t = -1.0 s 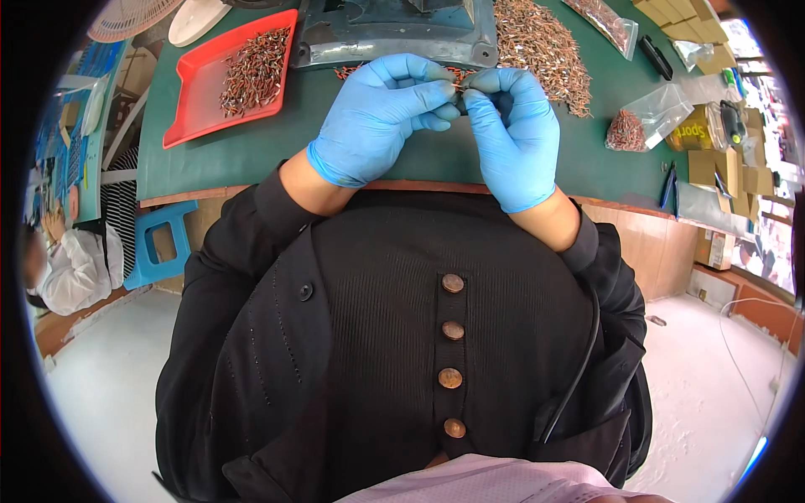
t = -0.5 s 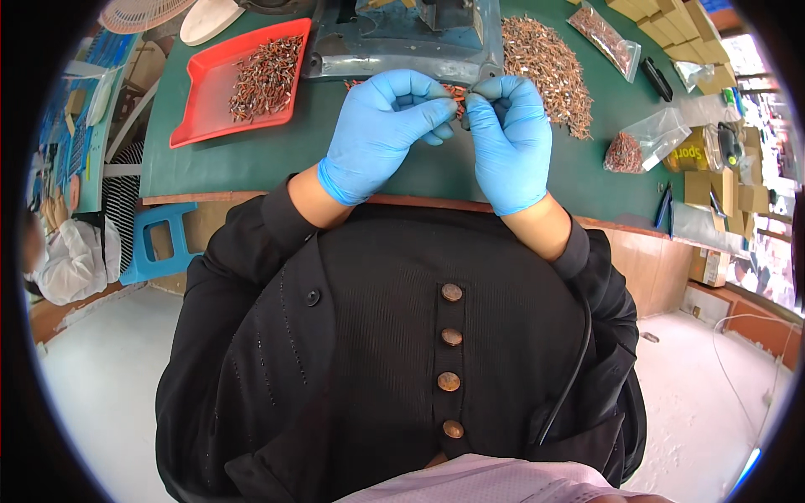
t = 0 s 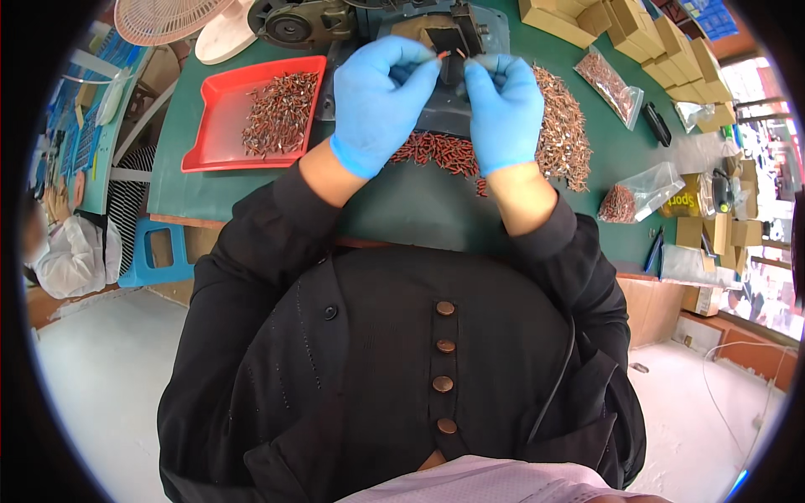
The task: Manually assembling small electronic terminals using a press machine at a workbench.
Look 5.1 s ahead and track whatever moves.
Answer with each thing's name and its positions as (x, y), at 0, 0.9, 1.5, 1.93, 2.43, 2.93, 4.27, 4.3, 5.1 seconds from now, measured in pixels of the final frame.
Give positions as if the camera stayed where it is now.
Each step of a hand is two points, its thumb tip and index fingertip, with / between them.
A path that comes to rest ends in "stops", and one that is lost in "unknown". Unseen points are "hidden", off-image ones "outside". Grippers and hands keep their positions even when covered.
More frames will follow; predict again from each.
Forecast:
small red sleeved component: (444, 54) outside outside outside outside (460, 0) outside (462, 0) (447, 110)
small copper terminal: (460, 53) (463, 0) (464, 1) (462, 1) (465, 1) (464, 1) (465, 1) (465, 2) (461, 107)
left hand: (437, 69)/(434, 67) (454, 8)/(448, 1) (457, 9)/(453, 3) (453, 11)/(450, 7) (457, 10)/(452, 4) (457, 10)/(450, 2) (461, 9)/(454, 2) (461, 9)/(454, 3) (428, 123)/(436, 119)
right hand: (467, 67)/(471, 67) (468, 8)/(475, 13) (467, 9)/(470, 14) (467, 10)/(470, 15) (468, 9)/(470, 14) (466, 9)/(470, 14) (470, 9)/(470, 14) (470, 10)/(470, 14) (506, 137)/(499, 133)

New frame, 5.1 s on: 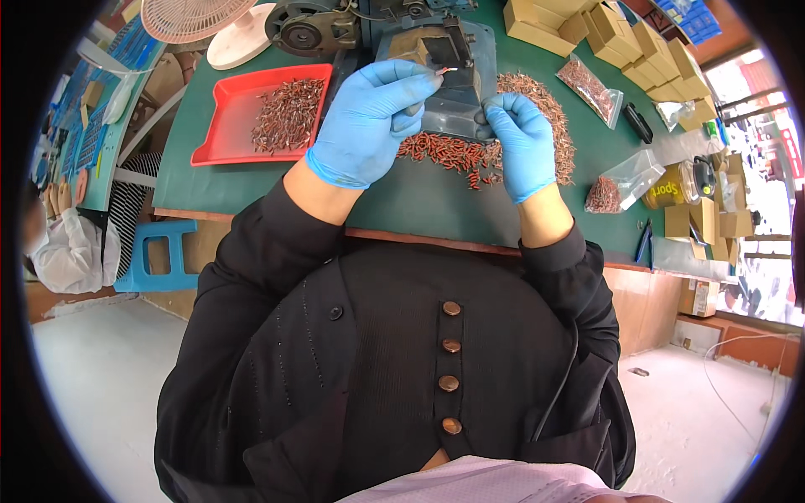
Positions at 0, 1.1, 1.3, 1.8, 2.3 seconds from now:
left hand: (426, 81)/(433, 79) (277, 130)/(270, 125) (302, 125)/(297, 117) (479, 203)/(480, 198) (488, 187)/(489, 184)
right hand: (491, 107)/(485, 105) (521, 200)/(524, 192) (519, 199)/(525, 196) (521, 197)/(515, 189) (537, 196)/(529, 182)

